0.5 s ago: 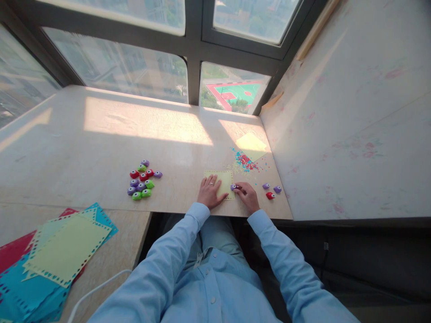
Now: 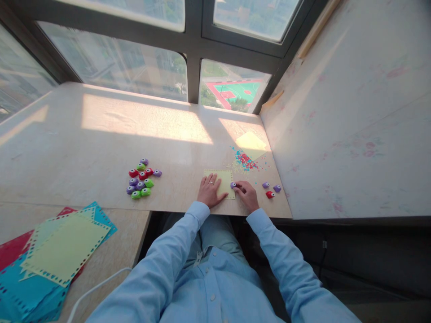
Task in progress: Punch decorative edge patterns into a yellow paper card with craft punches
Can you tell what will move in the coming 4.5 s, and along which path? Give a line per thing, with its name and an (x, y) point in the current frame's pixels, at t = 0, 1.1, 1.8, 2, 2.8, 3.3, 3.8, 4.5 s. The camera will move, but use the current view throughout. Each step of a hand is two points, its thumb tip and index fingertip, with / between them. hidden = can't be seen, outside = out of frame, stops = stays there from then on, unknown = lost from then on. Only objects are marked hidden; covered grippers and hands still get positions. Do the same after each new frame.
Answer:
purple craft punch: (233, 185) (233, 185) (233, 185) (233, 184) (234, 185) (233, 185) (239, 185) (256, 190)
right hand: (235, 188)/(234, 184) (235, 182)/(236, 183) (234, 183)/(235, 183) (234, 183)/(237, 181) (233, 185)/(235, 181) (234, 182)/(234, 182) (243, 184)/(241, 183) (261, 191)/(259, 189)

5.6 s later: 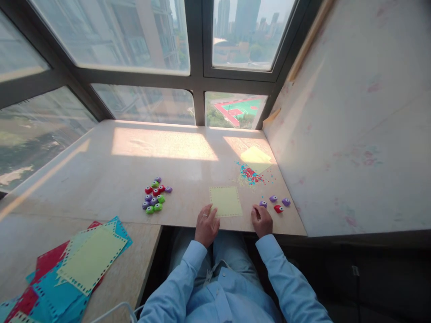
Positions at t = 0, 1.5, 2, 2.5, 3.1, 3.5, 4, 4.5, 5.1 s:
green craft punch: (158, 207) (203, 204) (207, 206) stops
left hand: (217, 218)/(219, 209) (204, 207)/(205, 200) (208, 209)/(208, 201) stops
right hand: (254, 210)/(251, 208) (255, 209)/(252, 207) (253, 210)/(252, 204) (243, 208)/(244, 204) (240, 206)/(238, 205) stops

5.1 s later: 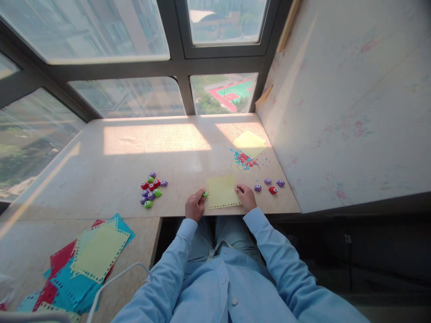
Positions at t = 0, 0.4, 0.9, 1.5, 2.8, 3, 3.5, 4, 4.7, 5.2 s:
left hand: (203, 197)/(205, 190) (205, 197)/(205, 190) (205, 197)/(207, 192) (207, 200)/(207, 195) (206, 199)/(207, 196) (206, 199)/(207, 196) (204, 194)/(202, 192) (208, 192)/(200, 200) (212, 190)/(201, 199) (212, 191)/(202, 196)
right hand: (236, 189)/(233, 188) (235, 188)/(233, 185) (226, 197)/(224, 192) (228, 196)/(224, 193) (229, 196)/(224, 193) (229, 196)/(224, 193) (233, 193)/(228, 188) (235, 191)/(231, 187) stops

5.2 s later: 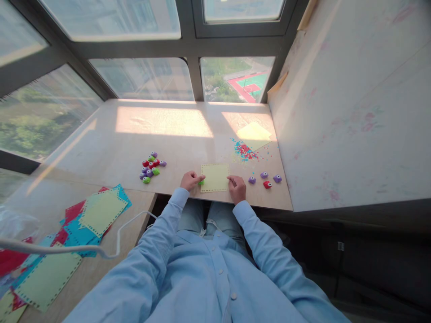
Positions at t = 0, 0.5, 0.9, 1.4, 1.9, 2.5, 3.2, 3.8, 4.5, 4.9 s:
green craft punch: (201, 183) (202, 182) (201, 183) (198, 183) (197, 181) (190, 177) (212, 185) (236, 180) stops
left hand: (205, 177)/(195, 180) (204, 178)/(198, 178) (205, 177)/(198, 180) (202, 176)/(198, 179) (200, 177)/(199, 180) (189, 176)/(190, 173) (211, 190)/(213, 182) (220, 190)/(221, 181) (224, 189)/(222, 181) (224, 190)/(222, 181)
right hand: (231, 181)/(226, 179) (231, 181)/(227, 179) (230, 182)/(225, 180) (229, 182)/(224, 181) (230, 182)/(226, 180) (224, 188)/(222, 185) (212, 190)/(217, 184) (235, 182)/(237, 176) (236, 182)/(233, 177) (236, 182)/(232, 177)

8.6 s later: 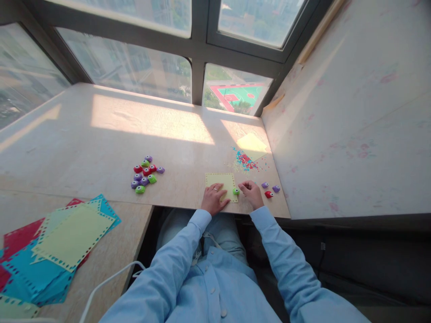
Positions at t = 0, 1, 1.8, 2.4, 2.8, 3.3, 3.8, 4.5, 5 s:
green craft punch: (236, 191) (236, 192) (248, 192) (251, 193) (254, 193) stops
green craft punch: (140, 189) (140, 189) (140, 189) (140, 189) (140, 189) (138, 188) (139, 190) (131, 191) (128, 190)
left hand: (229, 200)/(228, 193) (229, 200)/(228, 194) (228, 199)/(227, 193) (227, 199)/(227, 193) (210, 186)/(212, 183) (142, 186)/(140, 181) (143, 193)/(138, 185) (134, 192)/(130, 184) (147, 189)/(141, 181)
right hand: (239, 184)/(241, 187) (236, 188)/(237, 187) (252, 188)/(250, 190) (245, 198)/(242, 193) (246, 200)/(243, 196) stops

